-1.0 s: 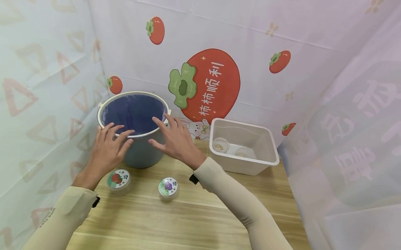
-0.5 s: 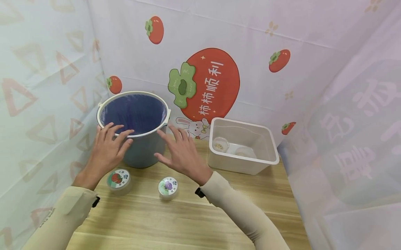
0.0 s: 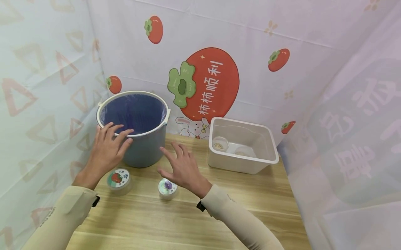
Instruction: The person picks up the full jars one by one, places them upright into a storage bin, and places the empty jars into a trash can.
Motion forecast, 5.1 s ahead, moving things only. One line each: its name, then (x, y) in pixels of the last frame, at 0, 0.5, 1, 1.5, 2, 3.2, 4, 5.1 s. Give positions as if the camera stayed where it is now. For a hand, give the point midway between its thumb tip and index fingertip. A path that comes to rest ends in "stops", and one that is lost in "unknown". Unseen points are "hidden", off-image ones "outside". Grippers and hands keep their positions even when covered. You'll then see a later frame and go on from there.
small jar with purple grape lid: (167, 188) (167, 188) (167, 188) (166, 188) (166, 187) (172, 159) (170, 130) (154, 112)
right hand: (158, 160) (159, 169) (159, 179) (156, 184) (158, 188) (163, 159) (161, 128) (144, 108)

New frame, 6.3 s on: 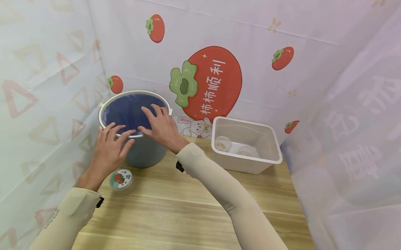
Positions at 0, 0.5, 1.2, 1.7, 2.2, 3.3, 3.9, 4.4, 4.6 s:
small jar with red strawberry lid: (122, 181) (122, 181) (122, 181) (122, 181) (122, 181) (124, 180) (106, 169) (89, 147) (83, 134)
left hand: (132, 137) (132, 136) (132, 137) (129, 138) (127, 159) (132, 180) (114, 168) (96, 145) (93, 134)
right hand: (139, 118) (145, 123) (147, 129) stops

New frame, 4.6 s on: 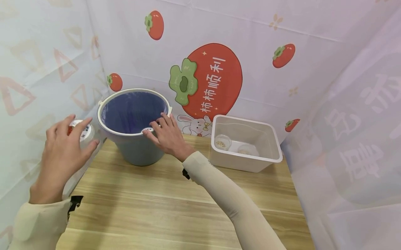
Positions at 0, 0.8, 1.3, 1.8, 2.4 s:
small jar with red strawberry lid: (81, 132) (118, 110) (131, 130) (131, 130) hidden
left hand: (91, 132) (124, 110) (125, 112) (128, 115) (145, 114)
right hand: (147, 130) (147, 130) (147, 130) (147, 126) (167, 120)

